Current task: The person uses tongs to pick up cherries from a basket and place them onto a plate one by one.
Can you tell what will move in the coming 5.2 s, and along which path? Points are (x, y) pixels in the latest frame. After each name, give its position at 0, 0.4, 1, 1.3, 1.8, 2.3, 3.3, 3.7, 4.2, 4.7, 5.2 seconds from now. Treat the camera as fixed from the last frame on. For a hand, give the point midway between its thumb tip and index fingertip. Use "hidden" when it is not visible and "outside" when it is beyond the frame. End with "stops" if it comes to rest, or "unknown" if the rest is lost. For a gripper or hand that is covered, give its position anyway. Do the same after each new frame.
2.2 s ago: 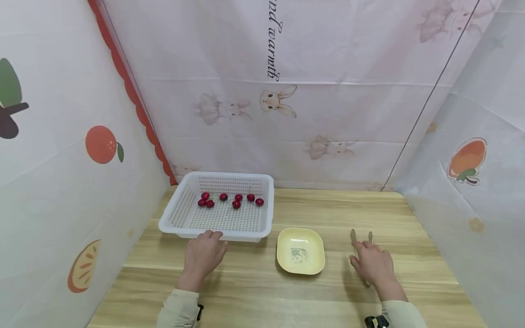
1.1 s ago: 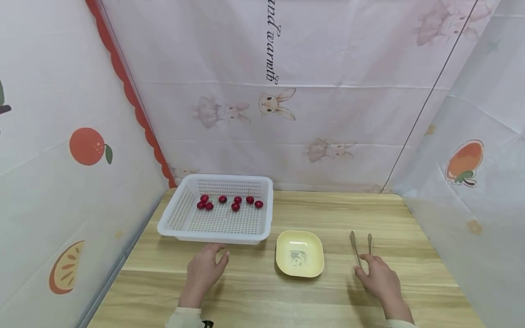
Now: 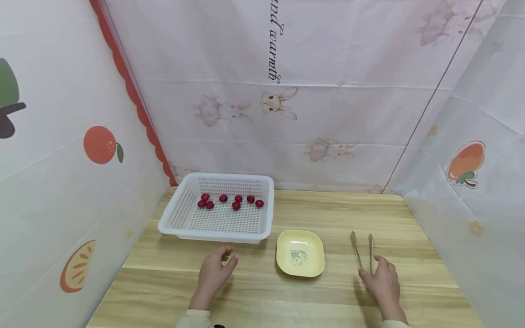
metal tongs: (364, 256) (364, 256) (364, 256) (364, 256) (363, 256) (363, 255) (354, 246) (349, 242) (342, 236) stops
left hand: (232, 252) (236, 252) (241, 254) (244, 255) (250, 255) (253, 257) (262, 258) (269, 260) (274, 261) stops
right hand: (364, 263) (364, 262) (361, 262) (361, 263) (361, 267) (364, 265) (355, 257) (348, 253) (341, 248) stops

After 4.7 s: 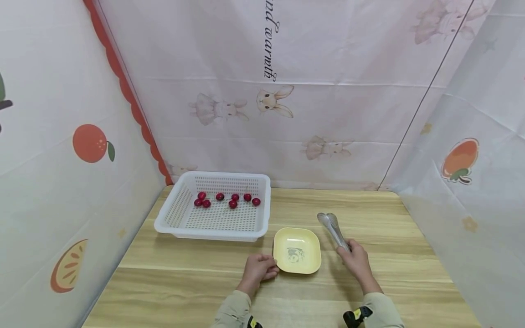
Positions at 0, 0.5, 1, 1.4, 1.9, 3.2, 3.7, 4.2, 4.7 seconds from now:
metal tongs: (336, 232) (335, 233) (334, 231) (326, 228) (317, 222) (300, 212) (294, 210) (283, 205) (277, 201)
left hand: (272, 260) (272, 260) (270, 259) (262, 254) (248, 250) (210, 242) (200, 239) (191, 234) (188, 232)
right hand: (335, 244) (334, 244) (333, 241) (327, 240) (320, 234) (304, 221) (299, 220) (289, 214) (283, 208)

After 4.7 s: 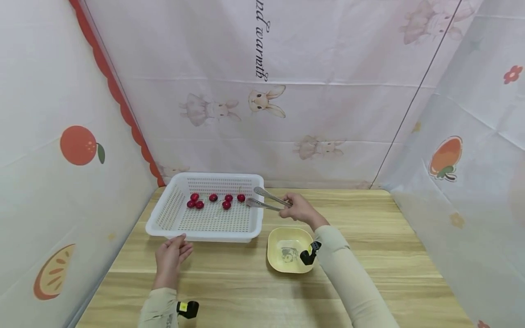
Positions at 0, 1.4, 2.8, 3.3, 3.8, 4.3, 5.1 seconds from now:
metal tongs: (270, 201) (243, 197) (232, 206) stops
right hand: (276, 209) (249, 203) (235, 215) (235, 215) (235, 216) (236, 212) (241, 214)

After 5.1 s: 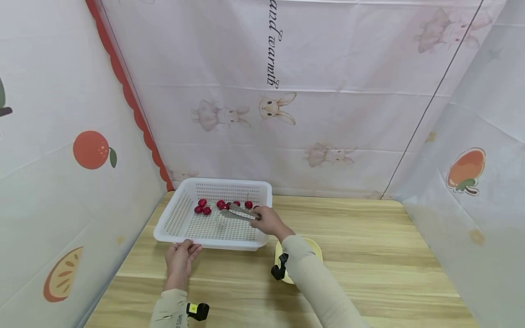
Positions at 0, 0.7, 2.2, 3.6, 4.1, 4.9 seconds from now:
metal tongs: (241, 213) (247, 217) (269, 226) (284, 236) (290, 239) (302, 246)
red cherry: (226, 207) (227, 211) (247, 217) (262, 225) (268, 229) (279, 234)
right hand: (249, 221) (254, 223) (276, 232) (290, 244) (296, 247) (308, 253)

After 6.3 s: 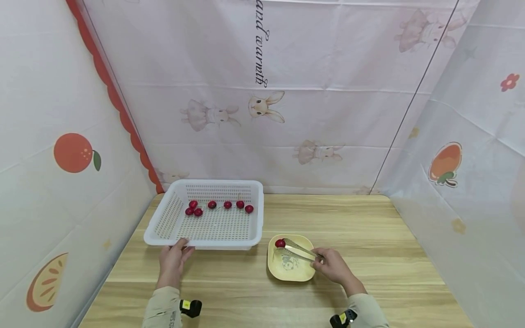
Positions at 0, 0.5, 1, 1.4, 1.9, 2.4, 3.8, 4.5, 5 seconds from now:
metal tongs: (302, 251) (300, 251) (299, 251) (297, 248) (293, 237) (289, 223) (259, 202) (247, 201) (242, 203)
right hand: (307, 258) (305, 258) (304, 258) (303, 255) (299, 243) (294, 229) (265, 213) (251, 211) (245, 213)

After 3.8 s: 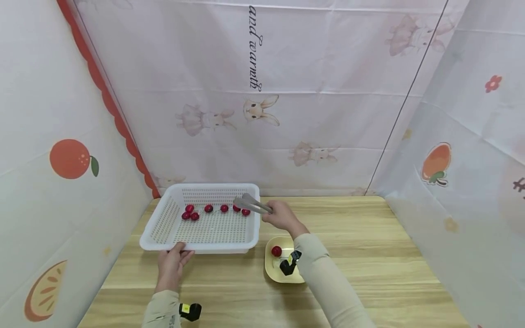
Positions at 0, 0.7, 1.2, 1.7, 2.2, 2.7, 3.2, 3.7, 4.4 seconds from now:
metal tongs: (255, 205) (243, 204) (238, 207) (239, 208) (238, 211) (239, 210) (237, 214) stops
right hand: (261, 216) (247, 214) (241, 216) (239, 219) (237, 223) (234, 222) stops

